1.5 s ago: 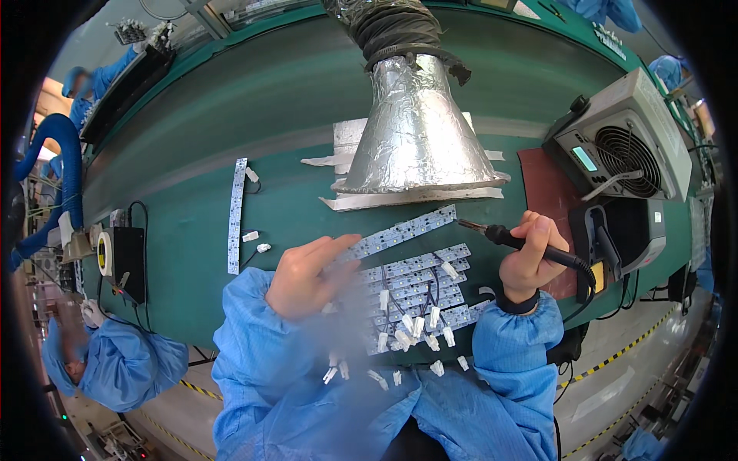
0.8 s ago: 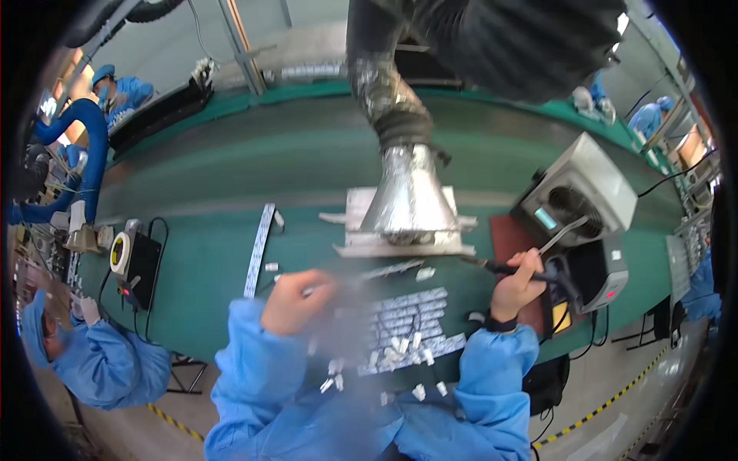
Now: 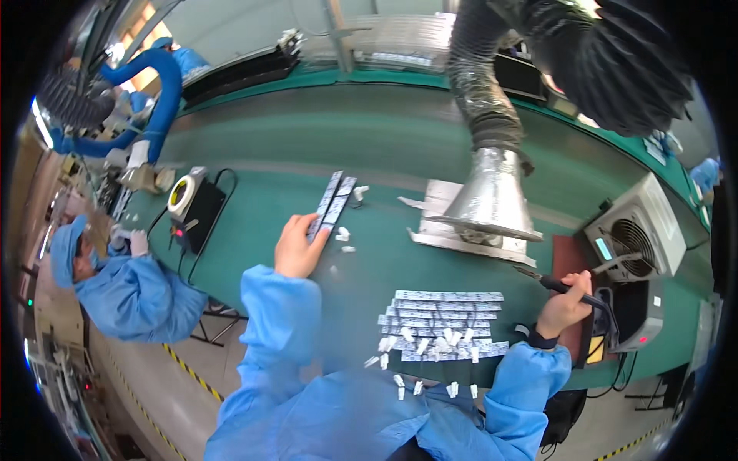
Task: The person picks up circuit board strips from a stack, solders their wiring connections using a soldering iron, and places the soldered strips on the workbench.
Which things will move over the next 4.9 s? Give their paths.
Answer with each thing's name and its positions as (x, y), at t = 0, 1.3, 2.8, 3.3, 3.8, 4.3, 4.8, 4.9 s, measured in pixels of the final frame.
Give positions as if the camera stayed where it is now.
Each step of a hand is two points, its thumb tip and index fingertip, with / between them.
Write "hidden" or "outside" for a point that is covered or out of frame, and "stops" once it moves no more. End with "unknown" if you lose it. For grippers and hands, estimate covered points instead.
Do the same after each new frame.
black soldering iron: (565, 289) (573, 297) (483, 318) (517, 305) (515, 303) (516, 303) (545, 295) (545, 295)
white circuit board strip with wired connectors: (450, 296) (451, 273) stops
left hand: (324, 231)/(315, 217) (427, 282)/(431, 267) (428, 296)/(438, 272) (425, 296)/(432, 275) stops
right hand: (586, 274)/(567, 283) (604, 293)/(584, 304) (500, 315)/(488, 321) (539, 297)/(526, 305) (533, 293)/(521, 302) (534, 291)/(520, 304) (568, 280)/(547, 290) (568, 280)/(546, 289)

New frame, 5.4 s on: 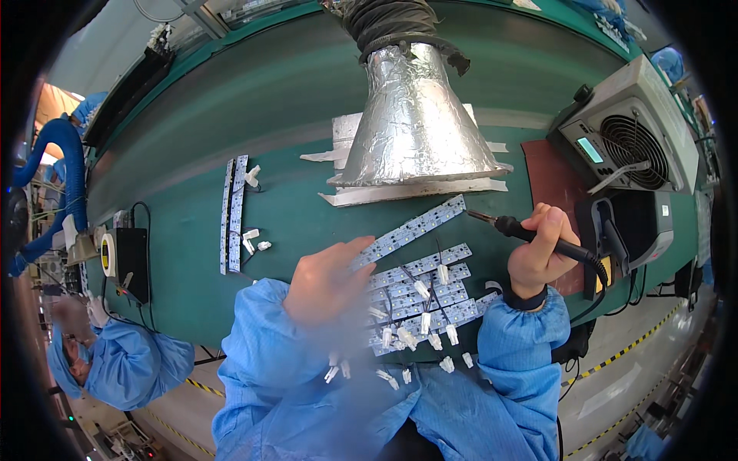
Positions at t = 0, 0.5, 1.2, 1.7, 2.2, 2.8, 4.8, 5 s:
black soldering iron: (536, 237) (535, 237) (561, 222) (561, 220) (557, 221) (567, 226) (506, 258) (499, 252)
white circuit board strip with wired connectors: (408, 232) (408, 232) (390, 232) (196, 222) (226, 217) stops
white circuit board strip with wired connectors: (417, 267) (417, 267) (417, 267) (417, 267) (417, 267) (409, 260) (410, 223) (408, 223)
left hand: (369, 270)/(369, 239) (369, 270)/(369, 240) (359, 256)/(361, 241) (195, 260)/(195, 246) (217, 249)/(204, 229) (377, 286)/(380, 268) (381, 256)/(387, 224) (379, 257)/(387, 225)
right hand: (555, 208)/(531, 225) (554, 208)/(529, 225) (590, 204)/(566, 213) (588, 202)/(565, 213) (587, 200)/(563, 214) (597, 204)/(572, 218) (533, 245)/(512, 257) (521, 234)/(503, 247)

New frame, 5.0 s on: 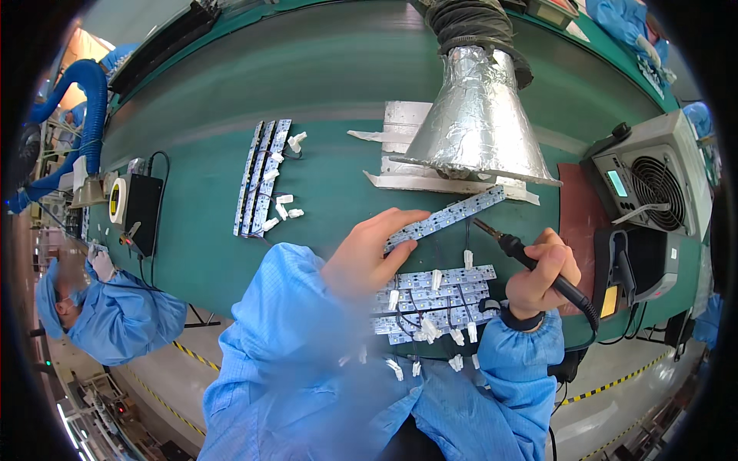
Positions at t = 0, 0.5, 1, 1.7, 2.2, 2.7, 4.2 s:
black soldering iron: (530, 259) (525, 260) (543, 260) (544, 254) (540, 250) (539, 250) (569, 239)
white circuit board strip with wired connectors: (445, 218) (444, 217) (443, 217) (418, 219) (417, 218) hidden (249, 175)
left hand: (412, 245)/(425, 216) (412, 245)/(425, 216) (411, 246)/(423, 216) (386, 242)/(396, 215) (384, 242)/(396, 213) unknown
right hand: (554, 246)/(533, 256) (547, 243)/(528, 254) (574, 248)/(548, 254) (567, 234)/(543, 240) (562, 228)/(539, 239) (561, 229)/(537, 237) (596, 221)/(571, 231)

